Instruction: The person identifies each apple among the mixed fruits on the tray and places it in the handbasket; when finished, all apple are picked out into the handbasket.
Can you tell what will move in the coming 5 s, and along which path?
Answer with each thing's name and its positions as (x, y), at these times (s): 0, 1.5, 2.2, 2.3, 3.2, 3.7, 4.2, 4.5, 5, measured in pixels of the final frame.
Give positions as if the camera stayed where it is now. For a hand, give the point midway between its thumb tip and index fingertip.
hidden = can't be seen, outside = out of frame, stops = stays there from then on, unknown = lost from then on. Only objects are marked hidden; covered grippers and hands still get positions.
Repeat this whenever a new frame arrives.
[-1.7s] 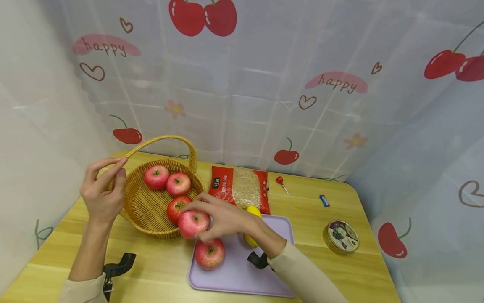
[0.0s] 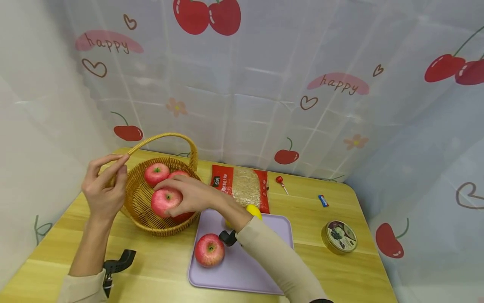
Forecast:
pink-red apple: (166, 202) (148, 203) (142, 201) (141, 201) (141, 197) stops
right hand: (162, 202) (144, 201) (143, 197) (143, 197) (146, 196) (149, 192) (155, 198) (167, 207) (200, 225)

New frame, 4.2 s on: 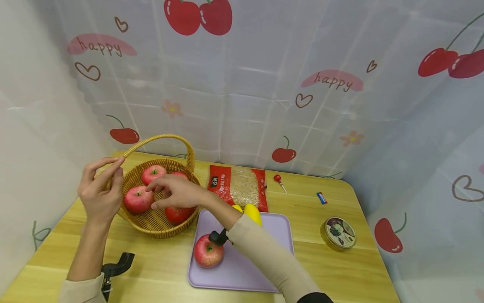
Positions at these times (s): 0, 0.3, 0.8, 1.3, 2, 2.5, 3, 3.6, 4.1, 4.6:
right hand: (152, 200) (163, 209) (198, 226) (211, 247) (205, 252) (205, 254) unknown

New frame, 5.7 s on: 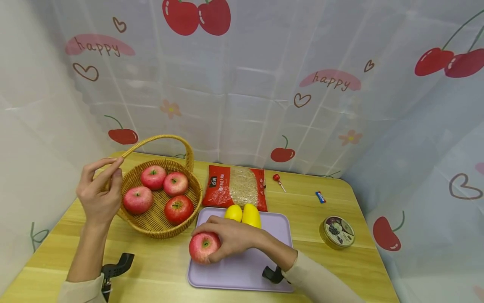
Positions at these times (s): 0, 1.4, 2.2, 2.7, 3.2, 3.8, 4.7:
pink-red apple: (205, 247) (183, 228) (169, 222) (161, 217) (155, 216) (151, 217) (150, 217)
right hand: (202, 248) (180, 229) (164, 222) (155, 218) (150, 217) stops

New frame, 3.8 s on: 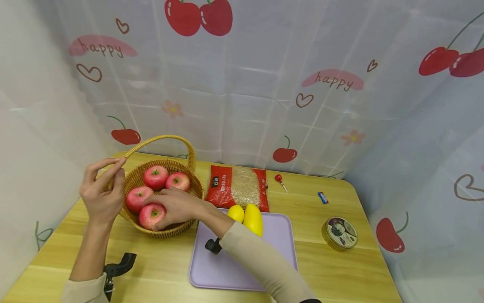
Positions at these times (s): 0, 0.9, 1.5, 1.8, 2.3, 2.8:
right hand: (150, 217) (149, 218) (152, 215) (151, 214) (165, 210) (187, 213)

